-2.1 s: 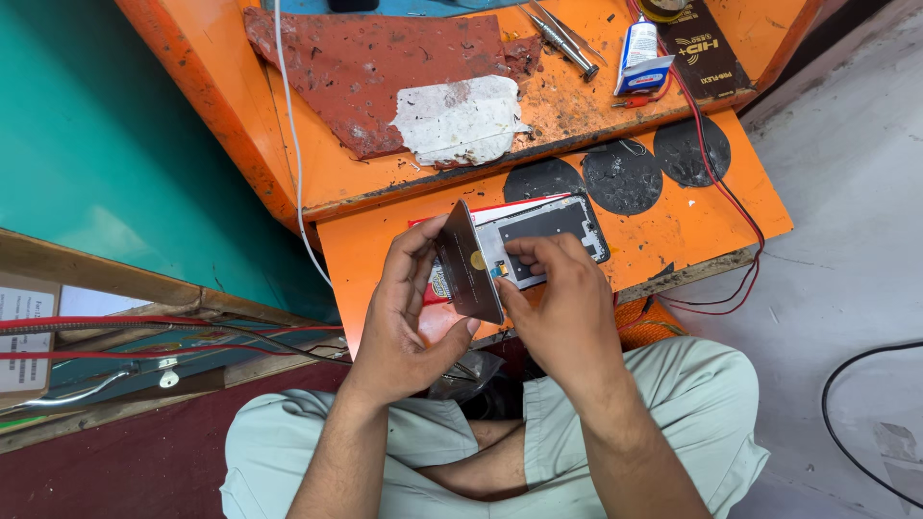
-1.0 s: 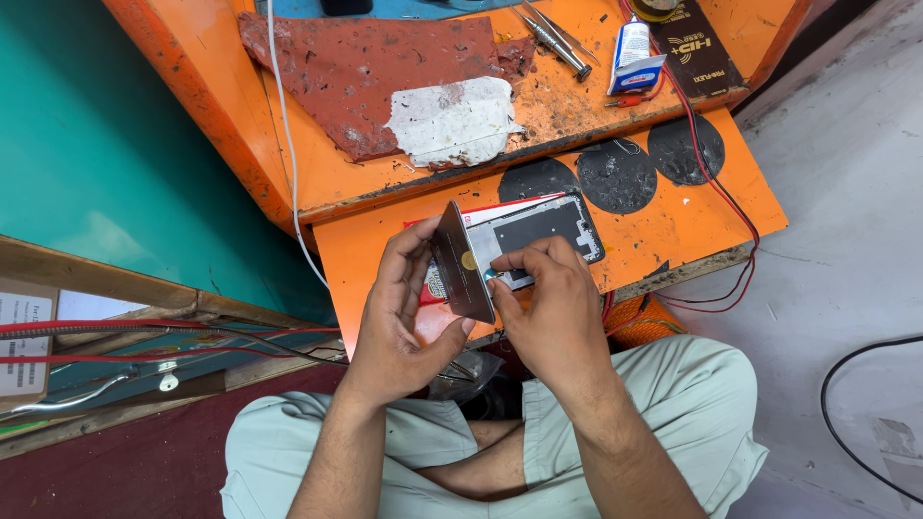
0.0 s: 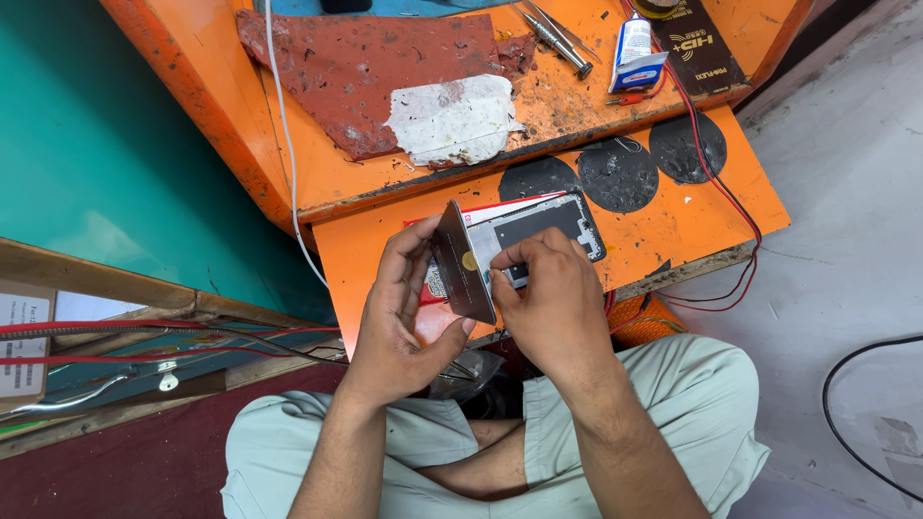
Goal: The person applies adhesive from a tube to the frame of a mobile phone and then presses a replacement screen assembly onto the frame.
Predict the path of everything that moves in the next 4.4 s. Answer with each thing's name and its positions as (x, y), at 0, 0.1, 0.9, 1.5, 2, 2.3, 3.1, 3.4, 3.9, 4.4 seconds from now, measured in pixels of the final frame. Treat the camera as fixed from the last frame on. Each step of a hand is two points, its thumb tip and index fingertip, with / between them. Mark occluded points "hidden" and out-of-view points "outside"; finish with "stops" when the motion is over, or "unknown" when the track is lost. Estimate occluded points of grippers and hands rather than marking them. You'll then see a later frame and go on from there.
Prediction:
right hand: (496, 275)/(503, 265) (497, 275)/(503, 266) (484, 282)/(494, 273) (488, 283)/(496, 267) (487, 281)/(494, 272) (487, 279)/(493, 266) (492, 276)/(494, 256) (502, 291)/(487, 251) (489, 294)/(487, 255) (495, 236)/(509, 212)

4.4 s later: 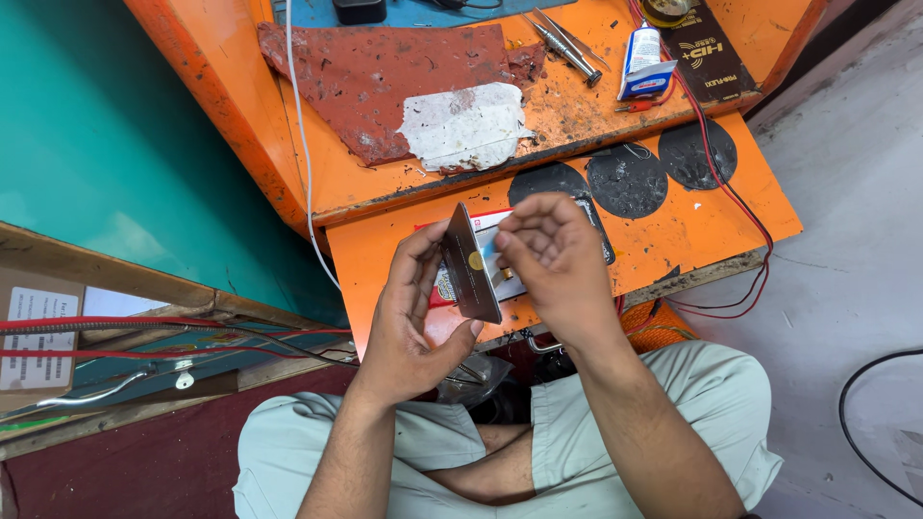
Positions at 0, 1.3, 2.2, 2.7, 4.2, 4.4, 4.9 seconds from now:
phone screen assembly: (470, 264) (445, 249) (453, 264) (437, 272) (463, 293) stops
blue and white adhesive tube: (646, 65) (646, 65) (586, 171) (577, 241) (499, 260) stops

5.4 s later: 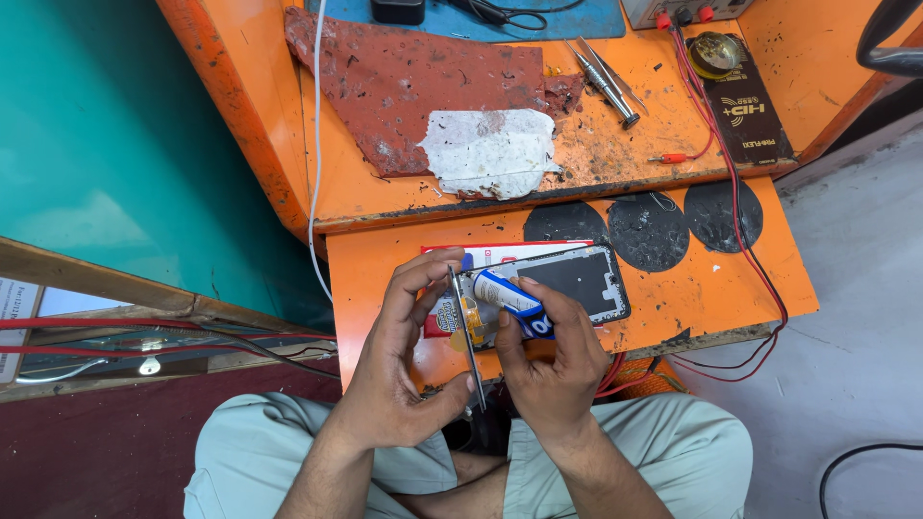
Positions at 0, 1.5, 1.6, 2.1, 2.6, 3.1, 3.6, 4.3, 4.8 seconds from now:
blue and white adhesive tube: (512, 301) (523, 315) (524, 313) (527, 313) (536, 311) (549, 308) (551, 309) (561, 308) (568, 306)
left hand: (466, 376)/(447, 263) (476, 382)/(460, 270) (475, 383)/(459, 268) (474, 384)/(459, 270) (475, 383)/(460, 272) (475, 383)/(462, 271) (480, 384)/(463, 273) stops
right hand: (504, 310)/(526, 283) (508, 325)/(540, 305) (510, 323)/(542, 304) (512, 323)/(544, 306) (521, 320)/(553, 303) (533, 316)/(566, 299) (537, 318)/(567, 299) (547, 316)/(576, 299) (555, 315)/(588, 296)

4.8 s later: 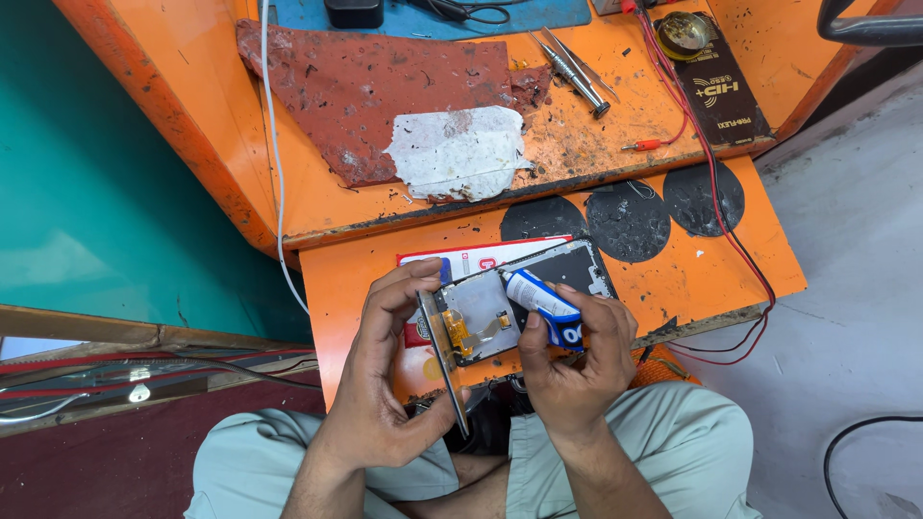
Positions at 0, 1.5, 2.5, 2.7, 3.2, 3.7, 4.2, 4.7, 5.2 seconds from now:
blue and white adhesive tube: (544, 304) (579, 295) (582, 295) (591, 292) (609, 286) (599, 289) (619, 285) (626, 280) (630, 281)
right hand: (531, 314)/(563, 292) (562, 303)/(595, 283) (569, 303)/(601, 282) (574, 299)/(606, 279) (596, 292)/(628, 273) (586, 296)/(618, 277) (605, 288)/(639, 271) (613, 285)/(647, 268) (617, 285)/(650, 268)

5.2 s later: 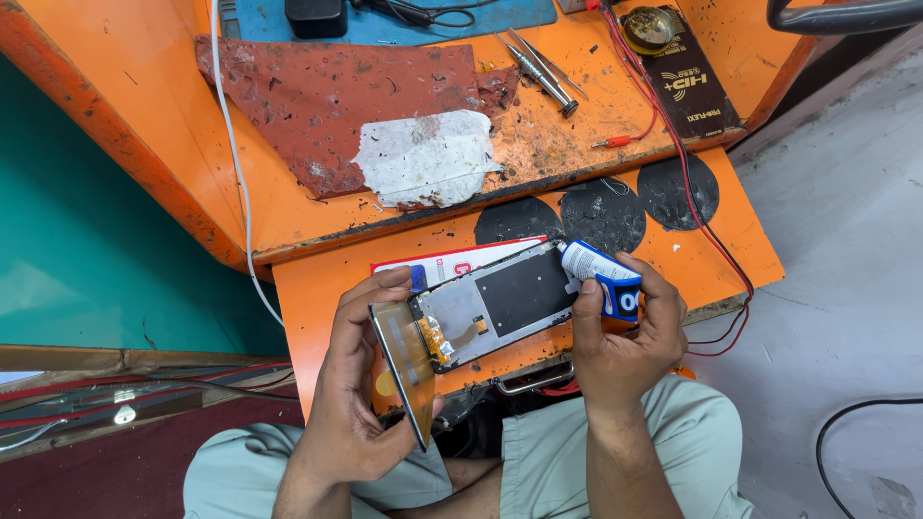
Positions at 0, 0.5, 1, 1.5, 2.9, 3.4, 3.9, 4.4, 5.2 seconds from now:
phone screen assembly: (404, 372) (404, 372) (403, 370) (403, 367) (359, 224) stops
blue and white adhesive tube: (603, 277) (610, 275) (606, 276) (610, 277) (612, 245) (595, 262) (591, 265) (595, 265) (601, 266)
left hand: (437, 398)/(400, 288) (436, 398)/(400, 287) (434, 397)/(401, 289) (435, 398)/(400, 288) (379, 319)/(373, 193) stops
right hand: (590, 281)/(622, 263) (597, 280)/(629, 263) (593, 281)/(624, 263) (604, 284)/(631, 263) (607, 254)/(615, 221) (585, 274)/(597, 237) (579, 279)/(592, 240) (584, 278)/(598, 241) (587, 278)/(604, 241)

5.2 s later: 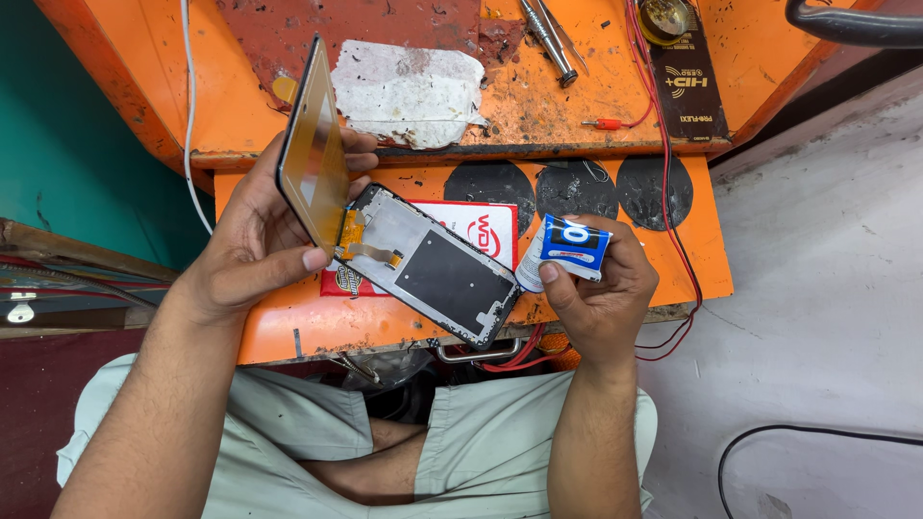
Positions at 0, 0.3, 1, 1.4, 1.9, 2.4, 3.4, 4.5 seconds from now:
phone screen assembly: (313, 151) (314, 153) (314, 153) (314, 154) (317, 160) (346, 220) (349, 326) (352, 325)
blue and white adhesive tube: (564, 252) (566, 252) (572, 251) (575, 250) (586, 322) (479, 384) (477, 288) (463, 293)
open phone frame: (428, 267) (428, 267) (428, 267) (428, 267) (428, 267) (438, 278) (454, 250) (454, 250)
left hand: (314, 262)/(335, 122) (314, 264)/(338, 123) (313, 267)/(340, 125) (315, 268)/(340, 124) (319, 268)/(335, 133) (353, 312)/(323, 186) (396, 359)/(328, 247) (394, 356)/(330, 244)
right hand: (548, 262)/(572, 228) (550, 262)/(575, 228) (555, 261)/(581, 225) (558, 261)/(583, 227) (579, 336)/(588, 284) (473, 409)/(469, 363) (467, 298)/(493, 269) (451, 304)/(479, 270)

